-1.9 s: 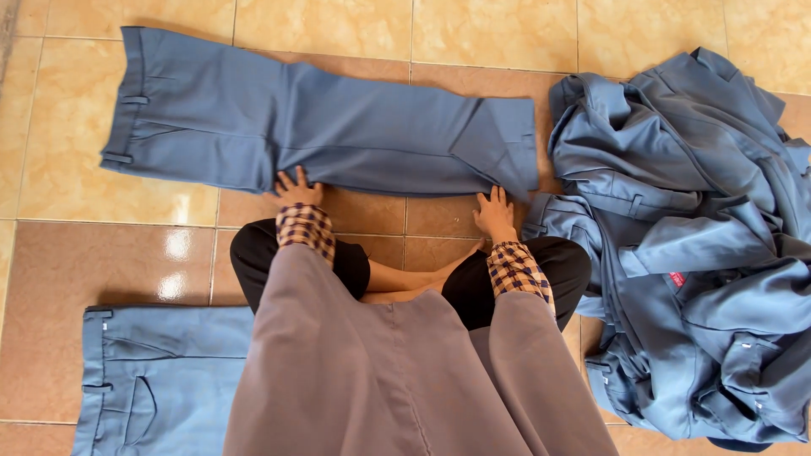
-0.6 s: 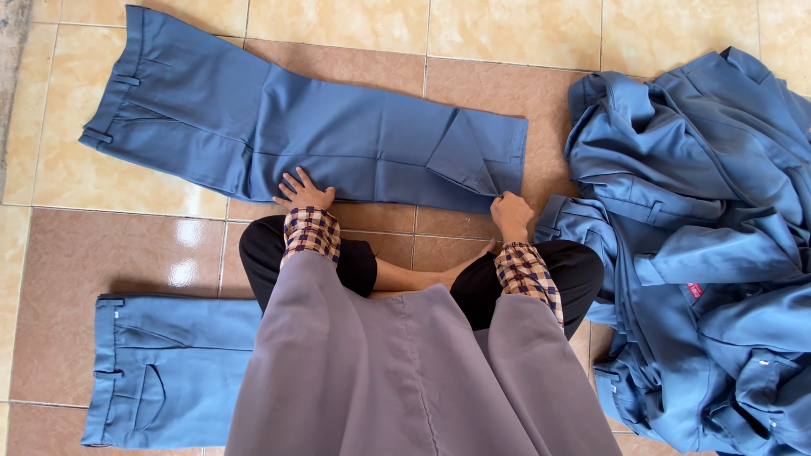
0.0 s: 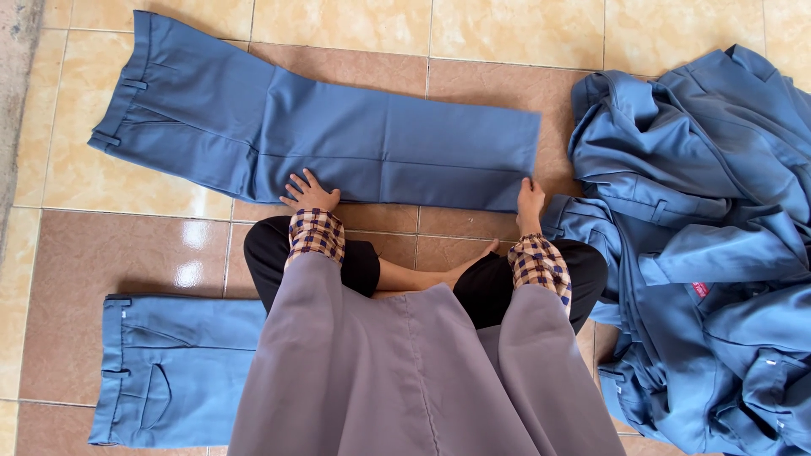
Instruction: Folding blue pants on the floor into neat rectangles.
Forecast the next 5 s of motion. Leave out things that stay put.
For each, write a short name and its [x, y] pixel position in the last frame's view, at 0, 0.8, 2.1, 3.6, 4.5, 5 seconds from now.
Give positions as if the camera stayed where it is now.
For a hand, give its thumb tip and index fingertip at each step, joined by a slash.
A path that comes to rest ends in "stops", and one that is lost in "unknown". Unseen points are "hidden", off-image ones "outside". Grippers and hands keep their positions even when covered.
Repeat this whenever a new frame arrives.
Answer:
blue pants: [317, 137] [337, 136] [355, 144] [322, 147] [321, 147] [327, 150]
left hand: [335, 191]/[304, 170] [334, 179]/[300, 162] [407, 193]/[374, 159] [357, 179]/[324, 157] [360, 188]/[324, 165] [358, 190]/[320, 166]
right hand: [526, 177]/[525, 177] [556, 191]/[564, 193] [540, 198]/[554, 188] [481, 193]/[502, 167] [534, 189]/[553, 179] [555, 190]/[559, 188]

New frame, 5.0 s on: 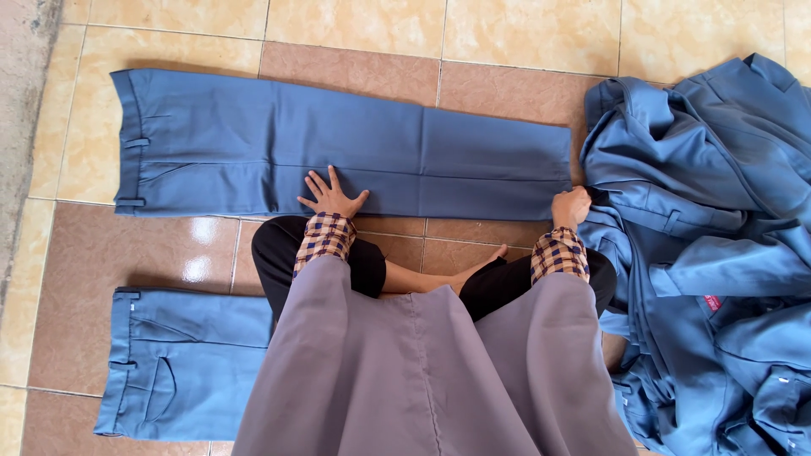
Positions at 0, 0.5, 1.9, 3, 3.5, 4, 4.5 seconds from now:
blue pants: [337, 149] [331, 149] [305, 151] [271, 153] [264, 151] [322, 152] [390, 151]
left hand: [367, 190]/[329, 166] [370, 193]/[335, 163] [406, 184]/[402, 182] [300, 174]/[300, 175] [288, 180]/[281, 174] [349, 185]/[312, 158] [348, 179]/[303, 162]
right hand: [566, 193]/[570, 190] [519, 190]/[533, 176] [482, 200]/[487, 196] [422, 199]/[437, 196] [418, 199]/[425, 197] [478, 194]/[486, 193] [551, 199]/[552, 196]

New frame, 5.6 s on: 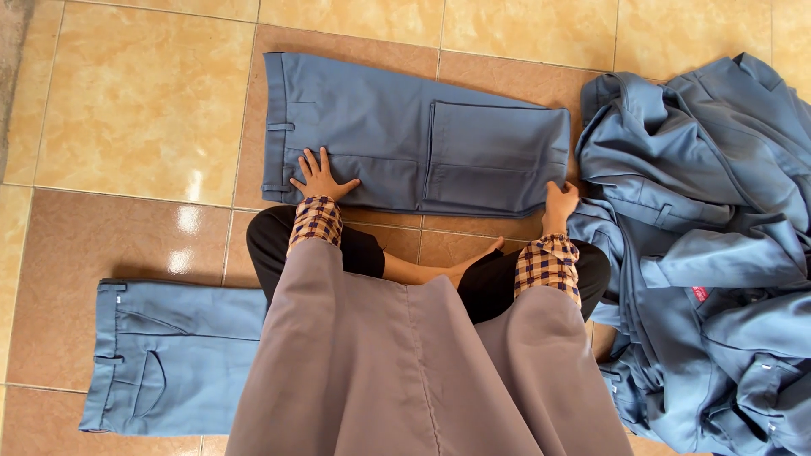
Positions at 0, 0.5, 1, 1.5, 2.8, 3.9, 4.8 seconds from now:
blue pants: [413, 143] [400, 139] [382, 140] [376, 140] [337, 139] [438, 145] [395, 128]
left hand: [360, 178]/[322, 146] [406, 160]/[406, 154] [471, 175]/[460, 177] [426, 158]/[424, 154] [258, 155]/[256, 154] [405, 186]/[386, 179] [363, 192]/[338, 190]
right hand: [552, 183]/[564, 181] [507, 180]/[516, 171] [464, 205]/[466, 188] [472, 196]/[485, 190] [408, 192]/[417, 187] [478, 212]/[493, 216] [459, 187]/[473, 168]

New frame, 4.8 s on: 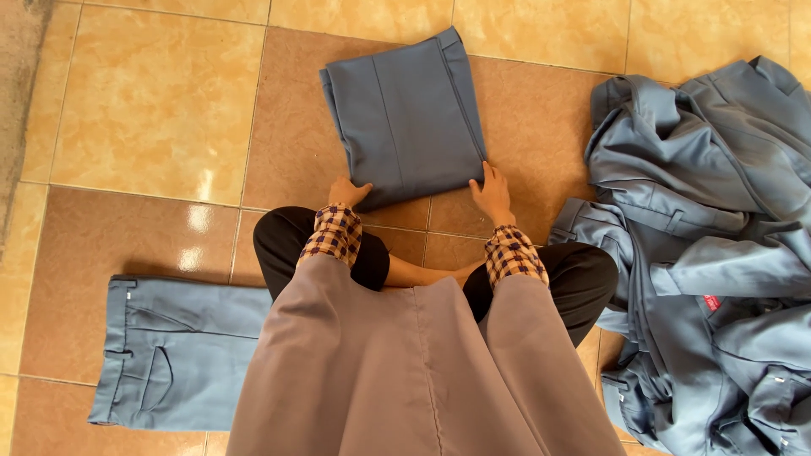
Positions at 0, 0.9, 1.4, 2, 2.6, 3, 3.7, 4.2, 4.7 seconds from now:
blue pants: [405, 122] [444, 141] [445, 141] [443, 140] [443, 140] [443, 144] [445, 143] [518, 110] [468, 151]
left hand: [373, 186]/[348, 184] [364, 178]/[364, 180] [370, 180]/[364, 180] [369, 184]/[362, 193] [421, 173]/[416, 146] [401, 182]/[390, 158] [436, 203]/[421, 173] [448, 225]/[451, 206] [409, 183]/[400, 183]
right hand: [470, 181]/[484, 162] [486, 193]/[499, 188] [486, 202]/[497, 202] [491, 201]/[496, 208] [427, 173]/[439, 153] [452, 189]/[465, 169] [491, 186]/[502, 181] [470, 134]/[470, 116] [422, 182]/[427, 171]

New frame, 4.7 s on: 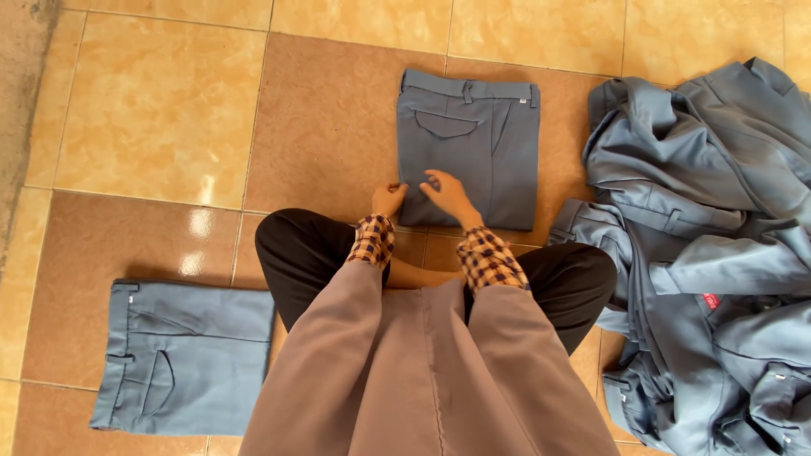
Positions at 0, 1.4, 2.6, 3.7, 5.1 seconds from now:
blue pants: [468, 152] [444, 153] [449, 154] stops
left hand: [409, 185]/[400, 185] [381, 181]/[374, 174] [384, 172]/[378, 163] [381, 210]/[370, 197] [381, 224]/[374, 217]
right hand: [422, 184]/[427, 172] [494, 181]/[499, 176] [518, 174]/[518, 169] [513, 208]/[521, 196] [518, 202]/[526, 192]

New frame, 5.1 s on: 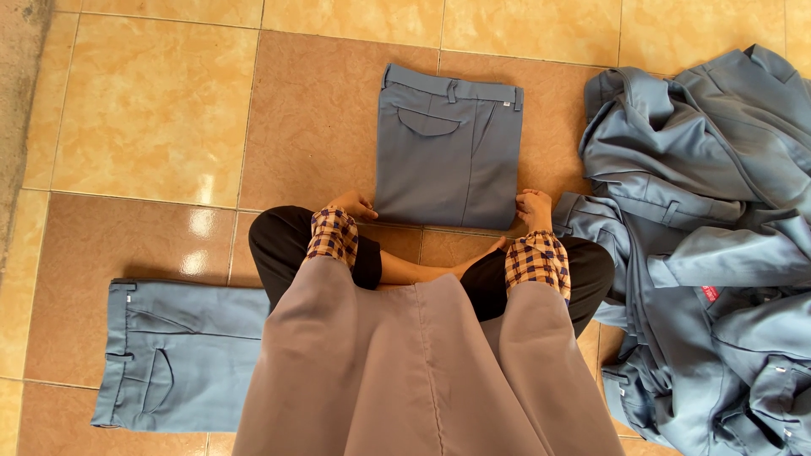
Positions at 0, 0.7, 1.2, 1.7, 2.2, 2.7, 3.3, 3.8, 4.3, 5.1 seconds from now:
blue pants: [449, 149] [448, 145] [451, 147] [452, 151] [447, 164] [450, 145] [187, 207] [69, 441] [155, 410] [139, 426]
left hand: [379, 221]/[371, 214] [430, 175]/[425, 147] [401, 178]/[387, 153] [398, 174]/[382, 158] [405, 162]/[393, 172] [391, 140]/[395, 153] [121, 269]/[148, 267] outside outside outside
right hand: [517, 198]/[525, 187] [433, 179]/[440, 157] [465, 177]/[484, 155] [499, 178]/[516, 172] [495, 169]/[504, 176] [502, 149]/[512, 151] [238, 181]/[267, 154] [77, 388]/[87, 370] [220, 342]/[214, 317] [176, 371]/[149, 351]

